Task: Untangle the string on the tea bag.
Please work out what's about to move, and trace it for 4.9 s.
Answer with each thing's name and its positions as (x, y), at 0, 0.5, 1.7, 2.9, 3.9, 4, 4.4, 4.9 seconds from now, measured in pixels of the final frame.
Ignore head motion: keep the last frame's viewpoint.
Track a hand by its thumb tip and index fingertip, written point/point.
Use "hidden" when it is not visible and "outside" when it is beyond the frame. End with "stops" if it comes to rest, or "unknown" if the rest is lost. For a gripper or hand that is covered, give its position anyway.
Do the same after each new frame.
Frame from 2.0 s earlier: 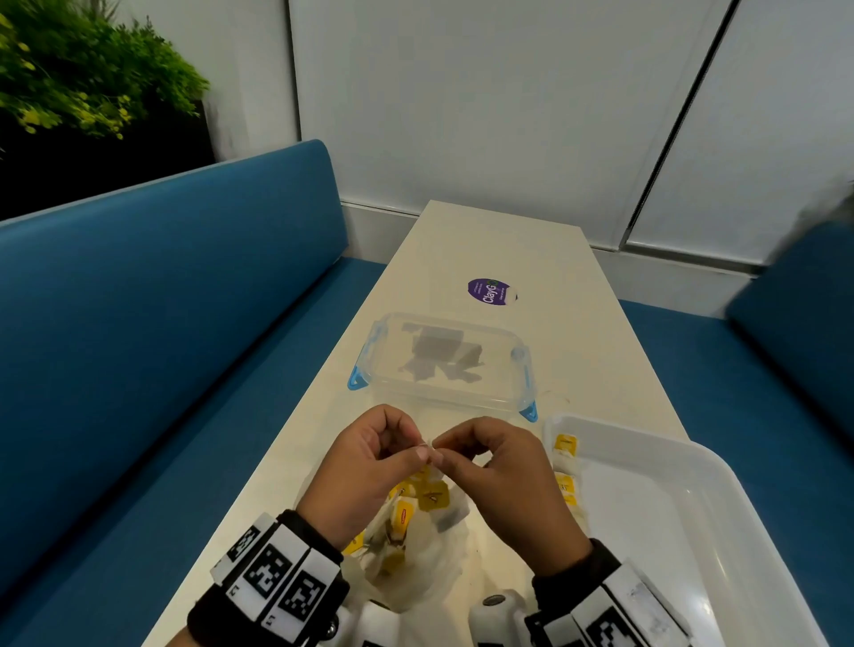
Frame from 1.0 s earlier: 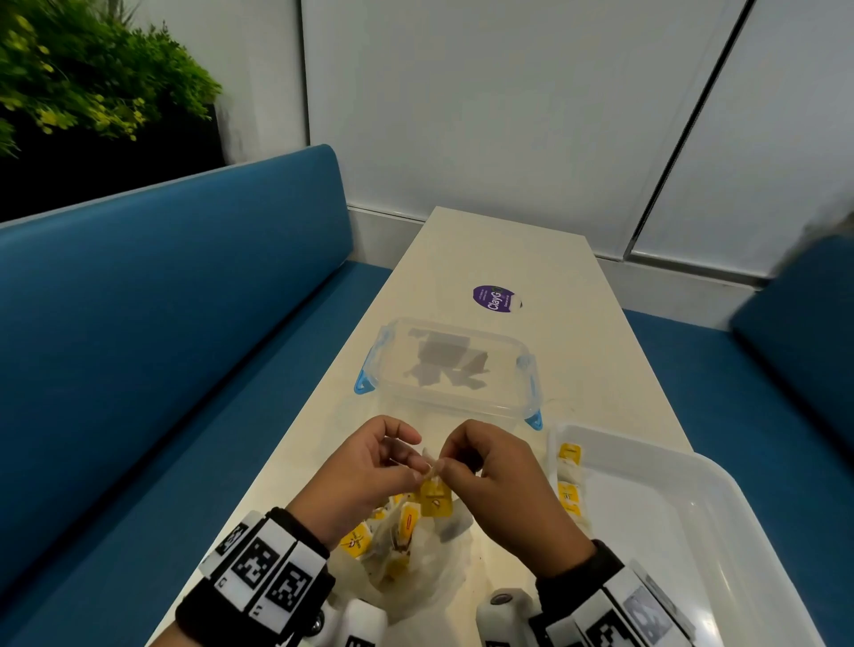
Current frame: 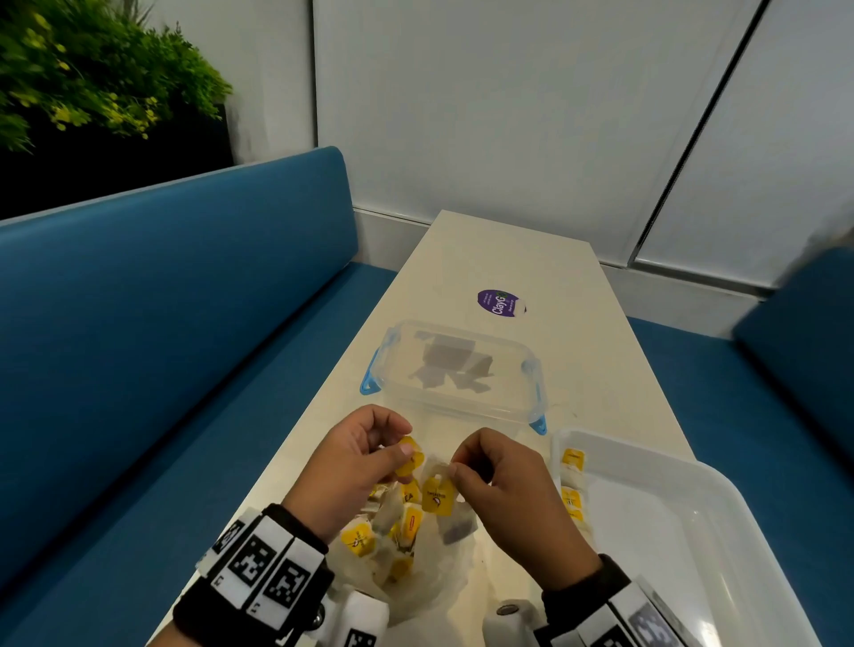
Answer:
tangled tea bags with yellow tags: (427, 500) (427, 504) (441, 506) (447, 504) (412, 521) (411, 520) (422, 519) (437, 512)
left hand: (408, 448)/(409, 434) (398, 442)/(408, 440) (438, 453)/(438, 457) (426, 457)/(444, 422) (436, 455)/(434, 468) (429, 454)/(428, 466) (429, 450)/(425, 458) (441, 464)/(447, 467)
right hand: (448, 461)/(450, 471) (447, 461)/(451, 473) (463, 448)/(466, 458) (463, 441)/(455, 430) (421, 533)/(403, 482) (421, 531)/(409, 472) (446, 520)/(453, 521) (462, 499)/(460, 491)

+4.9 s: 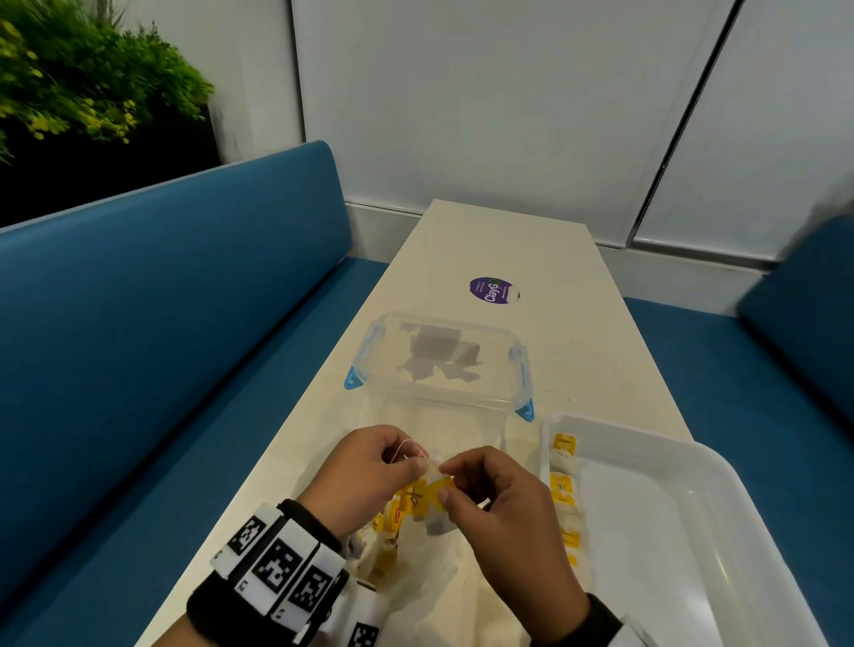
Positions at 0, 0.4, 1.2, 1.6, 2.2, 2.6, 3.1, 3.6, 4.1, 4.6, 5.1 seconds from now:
tangled tea bags with yellow tags: (416, 504) (431, 502) stops
left hand: (422, 456)/(428, 459) (422, 449)/(423, 462) (416, 445)/(425, 461) (430, 453)/(438, 471) (433, 452)/(438, 460) (426, 446)/(434, 456) (419, 463)/(428, 476) (414, 461)/(417, 455) (431, 454)/(432, 461) (415, 456)/(424, 465) (412, 460)/(422, 464)
right hand: (440, 490)/(434, 483) (462, 467)/(465, 457) (452, 482)/(452, 471) (434, 462)/(437, 471) (434, 450)/(443, 462) (437, 446)/(439, 434) (444, 442)/(442, 453) (440, 447)/(438, 459) (438, 447)/(437, 461) (437, 452)/(436, 460) (450, 481)/(448, 447)

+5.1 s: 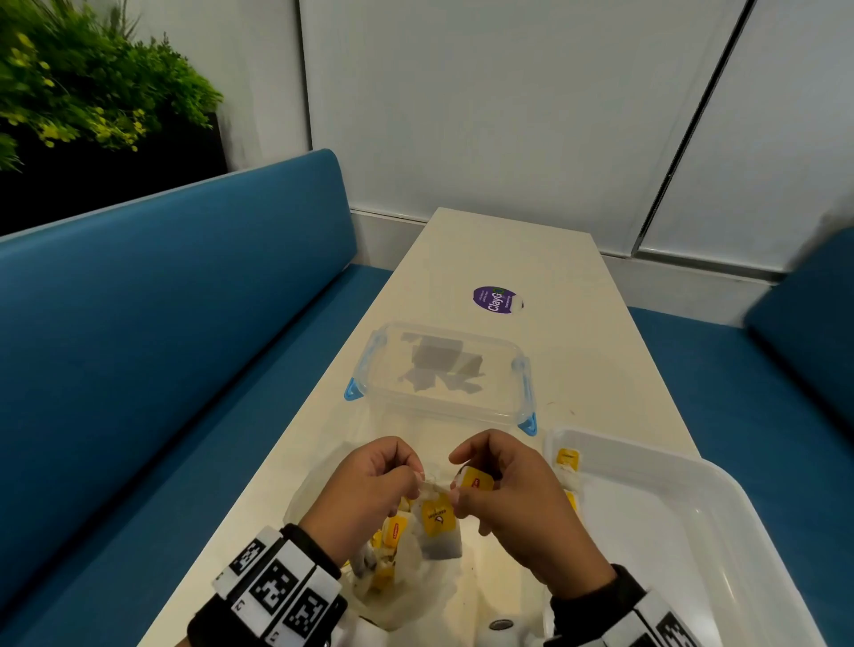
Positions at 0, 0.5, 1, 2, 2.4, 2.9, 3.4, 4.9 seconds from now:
tangled tea bags with yellow tags: (431, 522) (429, 522) (430, 524) (429, 524) (428, 523) (429, 523) (430, 523) (415, 513)
left hand: (411, 475)/(422, 480) (412, 474)/(421, 481) (414, 473)/(422, 480) (415, 478)/(421, 486) (418, 477)/(419, 482) (425, 479)/(426, 485) (430, 474)/(428, 485) (396, 471)/(397, 478)
right hand: (449, 498)/(447, 463) (451, 478)/(440, 466) (466, 490)/(444, 483) (434, 488)/(431, 471) (433, 473)/(422, 475) (441, 473)/(430, 472) (435, 466)/(443, 466) (461, 452)/(454, 437)

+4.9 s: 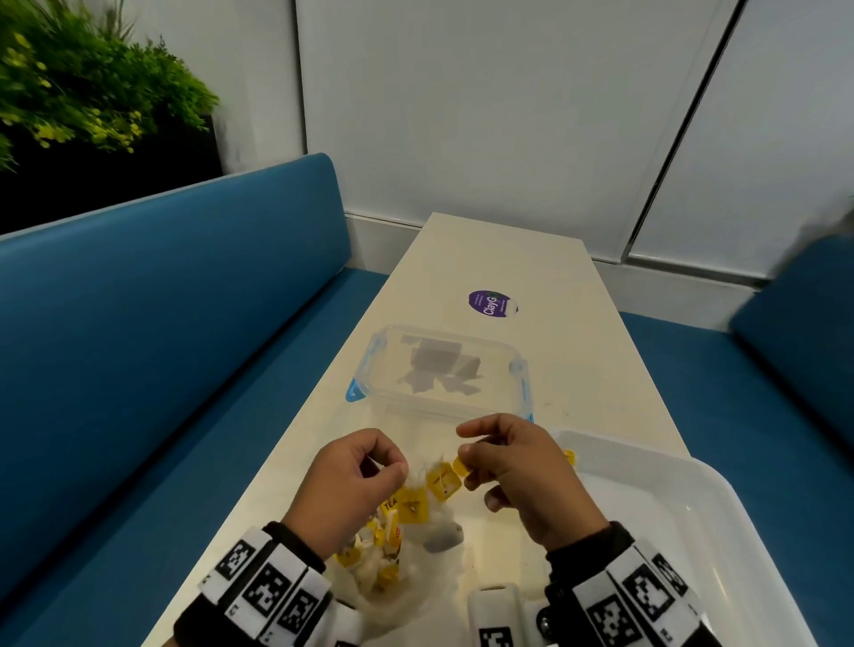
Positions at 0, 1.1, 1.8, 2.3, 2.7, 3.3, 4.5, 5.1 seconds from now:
tangled tea bags with yellow tags: (419, 511) (419, 511) (425, 514) (417, 502) (405, 522) (413, 519) (410, 512) (410, 512)
left hand: (400, 470)/(401, 477) (415, 461)/(424, 464) (432, 470)/(435, 481) (412, 440)/(414, 463) (407, 447)/(419, 463) (403, 454)/(419, 464) (402, 433)/(417, 450) (396, 437)/(408, 452)
right hand: (463, 451)/(456, 437) (472, 461)/(444, 457) (477, 444)/(452, 436) (448, 497)/(439, 476) (415, 526)/(423, 509) (471, 493)/(445, 498) (425, 459)/(395, 457) (427, 458)/(412, 459)

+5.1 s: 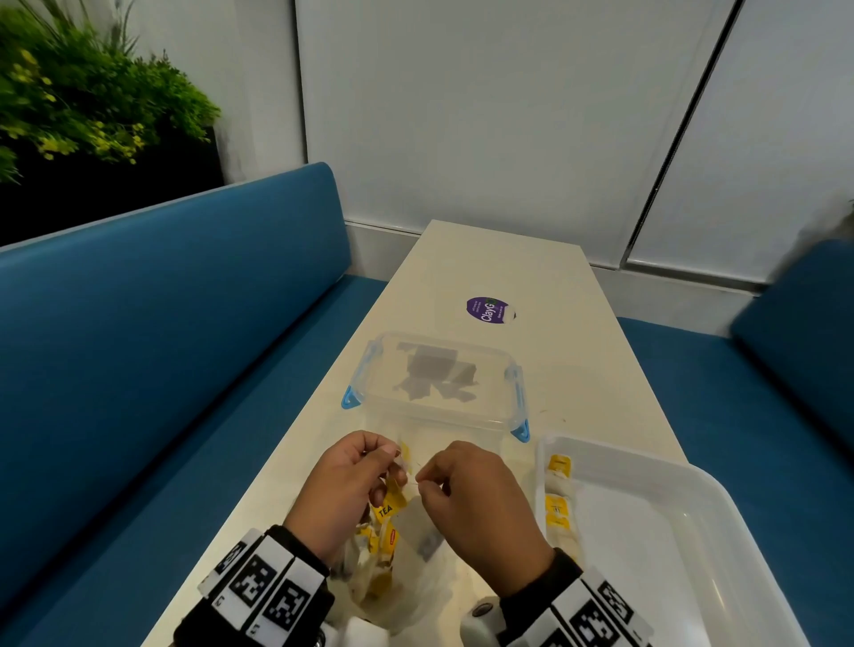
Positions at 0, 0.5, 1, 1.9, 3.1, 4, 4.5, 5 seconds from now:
left hand: (389, 444)/(401, 459) (404, 461)/(413, 474) (385, 450)/(410, 455) (404, 467)/(413, 438) (380, 466)/(396, 455) (378, 462)/(388, 454) (383, 459)/(384, 452) (385, 457)/(379, 448)
right hand: (420, 465)/(405, 466) (396, 475)/(414, 425) (437, 458)/(427, 458) (434, 466)/(435, 466) (437, 456)/(409, 465) (385, 469)/(383, 440) (392, 471)/(395, 475) (411, 468)/(417, 468)

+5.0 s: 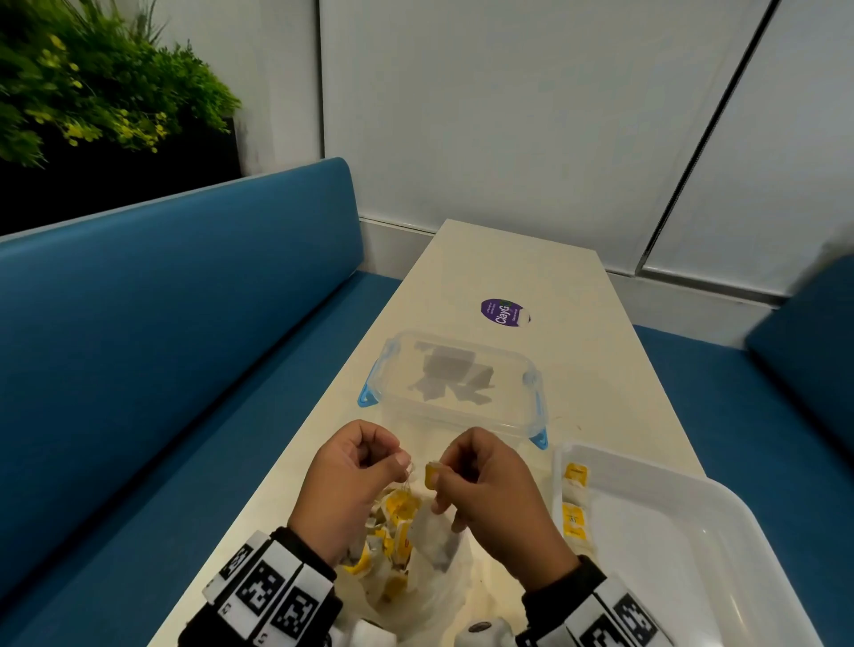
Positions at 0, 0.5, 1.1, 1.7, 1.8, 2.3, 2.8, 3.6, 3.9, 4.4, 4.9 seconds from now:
left hand: (405, 459)/(399, 449) (407, 459)/(394, 441) (413, 458)/(396, 443) (410, 460)/(386, 458) (410, 464)/(384, 459) (413, 469)/(384, 461) (411, 484)/(392, 477) (412, 473)/(399, 466) (405, 472)/(392, 462) (403, 472)/(392, 464) (398, 473)/(385, 464)
right hand: (431, 472)/(438, 471) (431, 469)/(432, 456) (443, 464)/(444, 459) (404, 508)/(423, 478) (414, 504)/(428, 480) (405, 464)/(417, 471) (430, 453)/(433, 472) (442, 480)/(432, 475) (411, 498)/(417, 494) (412, 482)/(418, 497) (441, 473)/(428, 456)

